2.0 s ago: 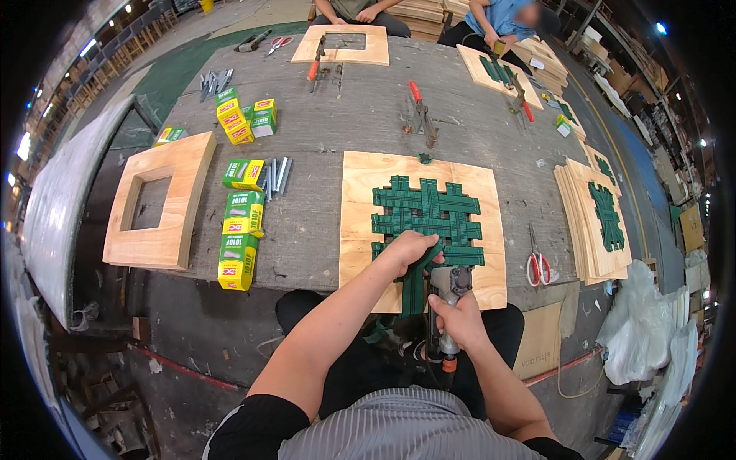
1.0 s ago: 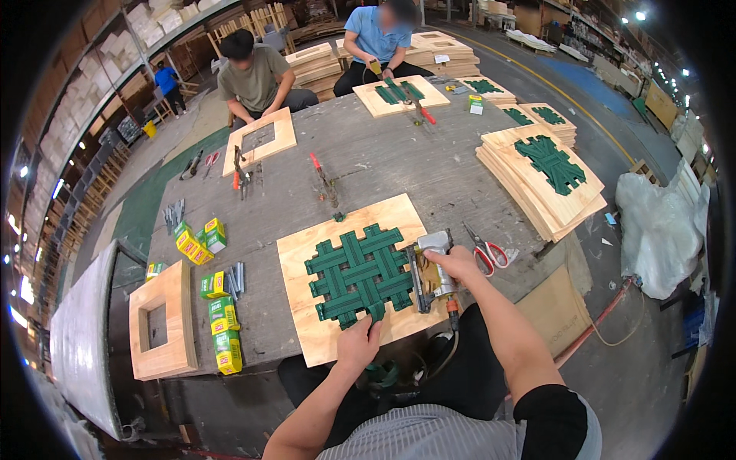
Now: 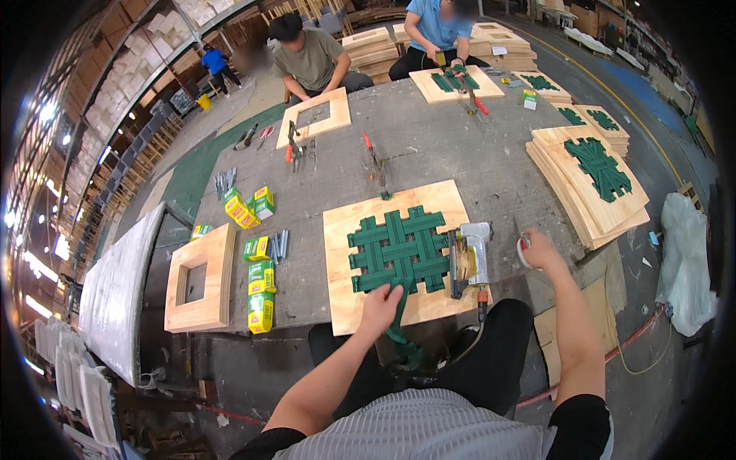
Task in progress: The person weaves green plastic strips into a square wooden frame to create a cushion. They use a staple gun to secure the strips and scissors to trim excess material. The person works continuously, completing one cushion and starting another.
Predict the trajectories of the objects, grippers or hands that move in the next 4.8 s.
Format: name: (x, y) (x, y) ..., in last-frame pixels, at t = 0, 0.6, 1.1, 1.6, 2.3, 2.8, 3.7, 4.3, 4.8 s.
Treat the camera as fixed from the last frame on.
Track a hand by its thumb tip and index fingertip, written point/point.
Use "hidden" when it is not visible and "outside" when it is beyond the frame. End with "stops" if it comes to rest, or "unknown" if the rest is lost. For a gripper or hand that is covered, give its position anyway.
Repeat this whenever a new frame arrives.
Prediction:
pneumatic staple gun: (471, 259) (471, 259) (471, 259) (471, 259) (471, 259) (471, 259) (505, 234) stops
red and white handled scissors: (523, 247) (453, 289) (442, 291) (438, 290) (431, 284) (518, 237) (525, 243) (530, 247) (530, 247)
long green webbing strip: (398, 316) (392, 307) (391, 309) (388, 309) (378, 303) (362, 348) (349, 339) (327, 304) (337, 316)
left hand: (400, 284)/(401, 291) (395, 264)/(401, 274) (394, 266)/(401, 276) (392, 269)/(398, 279) (376, 272)/(385, 278) (366, 340)/(369, 341) (335, 321)/(348, 328) (320, 294)/(341, 289) (327, 304)/(317, 282)
right hand: (521, 250)/(527, 229) (463, 303)/(462, 282) (453, 298)/(450, 285) (447, 298)/(444, 285) (439, 290)/(433, 274) (519, 247)/(526, 235) (511, 228)/(523, 219) (397, 332)/(390, 311) (385, 341)/(382, 335)

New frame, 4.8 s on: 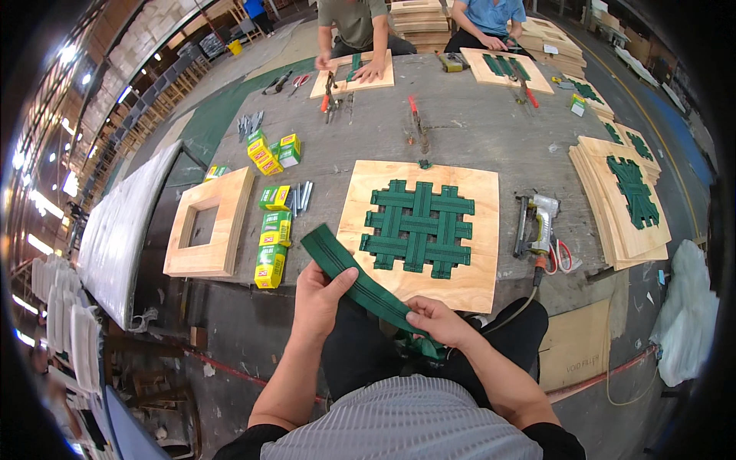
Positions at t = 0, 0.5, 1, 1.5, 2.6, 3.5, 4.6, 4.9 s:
long green webbing strip: (359, 284) (394, 293) (454, 265) (456, 258) (472, 271) (453, 260) (459, 271) (458, 268)
left hand: (354, 270)/(345, 244) (393, 295)/(385, 270) (425, 228)/(422, 228) (428, 236)/(420, 235) (405, 216)/(405, 213) (395, 189)/(395, 195) (386, 173)/(390, 177) (394, 183)/(395, 187)
right hand: (403, 318)/(398, 311) (402, 313)/(398, 311) (483, 304)/(487, 286) (435, 273)/(441, 252) (426, 210)/(425, 229) (485, 262)/(486, 261) (494, 297)/(503, 303) (457, 219)/(458, 216)

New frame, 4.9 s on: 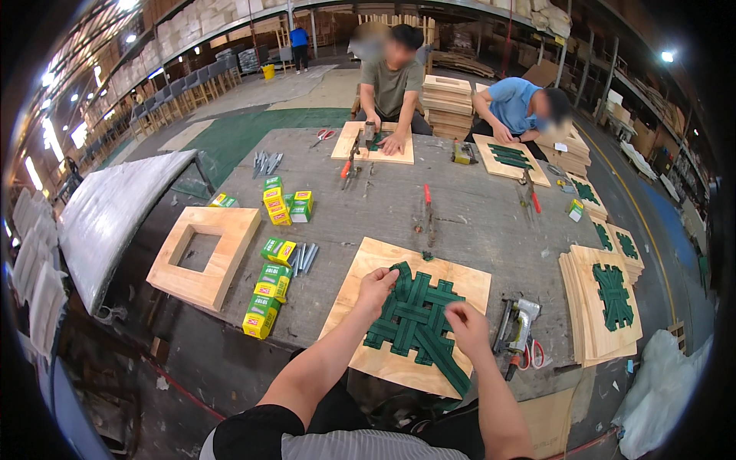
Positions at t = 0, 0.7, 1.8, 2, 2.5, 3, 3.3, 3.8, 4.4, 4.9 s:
pneumatic staple gun: (516, 328) (516, 328) (516, 328) (516, 328) (516, 328) (520, 327) (506, 293) (407, 278) (404, 279) (399, 282)
long green webbing strip: (440, 356) (434, 357) (434, 352) (436, 353) (437, 352) (437, 356) (436, 357) (429, 352) stops
left hand: (398, 270)/(398, 274) (398, 283)/(395, 278) (392, 288)/(387, 272) (393, 286)/(387, 271) (392, 284)/(388, 273) (390, 287)/(388, 275) (391, 287)/(388, 275) (393, 288)/(390, 276) (392, 286)/(388, 276) (389, 289)/(386, 285)
right hand: (448, 314)/(450, 311) (411, 282)/(410, 276) (391, 269)/(392, 268) (390, 267)/(392, 265) (518, 296)/(525, 297) (520, 321)/(533, 319) (505, 275)/(510, 275) (395, 266)/(400, 262) (392, 270)/(396, 264) (387, 275)/(391, 270)

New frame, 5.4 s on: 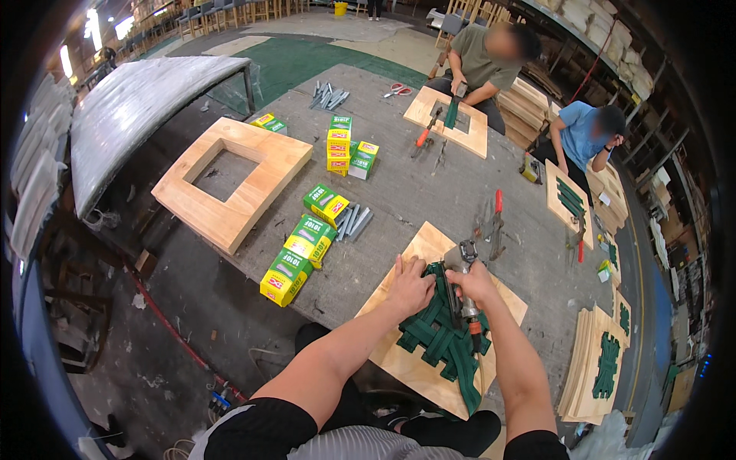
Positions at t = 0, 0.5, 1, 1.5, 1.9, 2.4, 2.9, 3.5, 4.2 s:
square wooden frame with green woven webbing: (444, 319) (444, 319) (444, 319) (444, 319) (439, 309) (431, 299) (438, 307) stops
pneumatic staple gun: (462, 291) (468, 289) (513, 325) (525, 360) stops
long green webbing strip: (466, 374) (468, 373) (469, 377) (482, 393) (482, 393) (460, 402) (470, 426) (471, 396) (480, 408)
left hand: (433, 287)/(432, 278) (432, 286)/(432, 278) (430, 284)/(431, 276) (415, 354)/(419, 338) (408, 327)/(406, 308) (412, 349)/(408, 349) (433, 398)/(425, 415) (419, 375)/(413, 367) (429, 357)/(435, 344)
right hand: (446, 274)/(451, 268) (451, 270)/(457, 264) (512, 300)/(513, 301) (533, 346)/(531, 353) (475, 385)/(480, 383) (427, 395)/(431, 396) (432, 419)/(425, 419) (427, 357)/(421, 362) (421, 408)/(409, 414)

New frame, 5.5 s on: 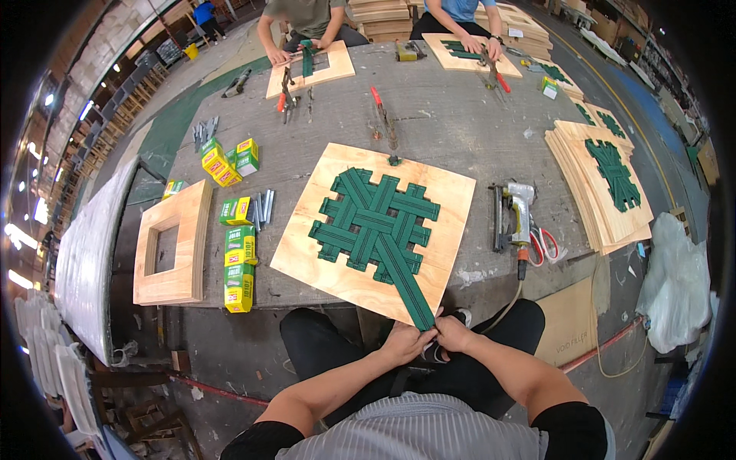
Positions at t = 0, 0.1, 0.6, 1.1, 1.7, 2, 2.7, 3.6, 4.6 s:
pneumatic staple gun: (514, 217) (514, 217) (514, 217) (515, 211) (437, 306) (430, 303) (417, 310) (445, 315) (411, 307)
long green webbing strip: (409, 292) (410, 293) (407, 289) (402, 295) (392, 292) (384, 293) (382, 298) (372, 317) (354, 296)
left hand: (434, 333)/(440, 310) (435, 329)/(443, 308) (436, 322)/(443, 304) (438, 321)/(438, 306) (440, 320)/(444, 306) (440, 320)/(442, 306) (442, 322)/(441, 308) (413, 292)/(426, 302) (392, 235)/(404, 248)
right hand: (431, 330)/(428, 328) (431, 329)/(427, 326) (498, 254)/(501, 254) (510, 200)/(519, 195) (429, 295)/(432, 293) (424, 297)/(429, 293) (414, 305)/(422, 298) (441, 292)/(445, 292) (418, 296)/(426, 288)

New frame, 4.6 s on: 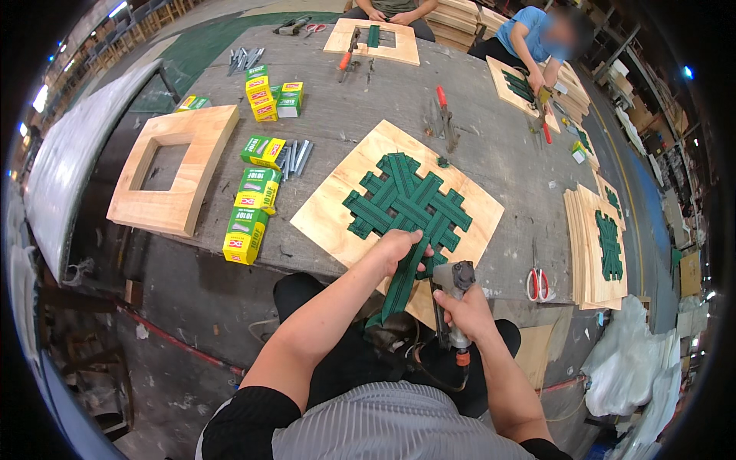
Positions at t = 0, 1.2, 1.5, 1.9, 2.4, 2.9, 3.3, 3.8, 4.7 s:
pneumatic staple gun: (452, 306) (525, 277) (520, 260) stops
red and white handled scissors: (537, 277) (537, 277) (537, 277) (531, 272) (536, 287) (454, 277) (453, 278) (446, 285) (535, 257)
long green webbing strip: (401, 282) (426, 271) (419, 271) (423, 273) (398, 282) (400, 289) (400, 290) (396, 293) (369, 303)
left hand: (421, 231)/(428, 246) (428, 285)/(417, 288) (423, 284)/(412, 287) (425, 283)/(411, 289) (418, 237)/(420, 250) (423, 243)/(422, 258) (426, 247)/(424, 263) (412, 260)/(411, 272) (368, 289)/(374, 280)
right hand: (435, 296)/(442, 290) (525, 247)/(520, 251) (511, 241)/(511, 255) (527, 284)/(540, 268) (525, 299)/(534, 277) (457, 291)/(457, 272) (460, 287)/(454, 272) (453, 295)/(449, 282) (529, 263)/(540, 258)

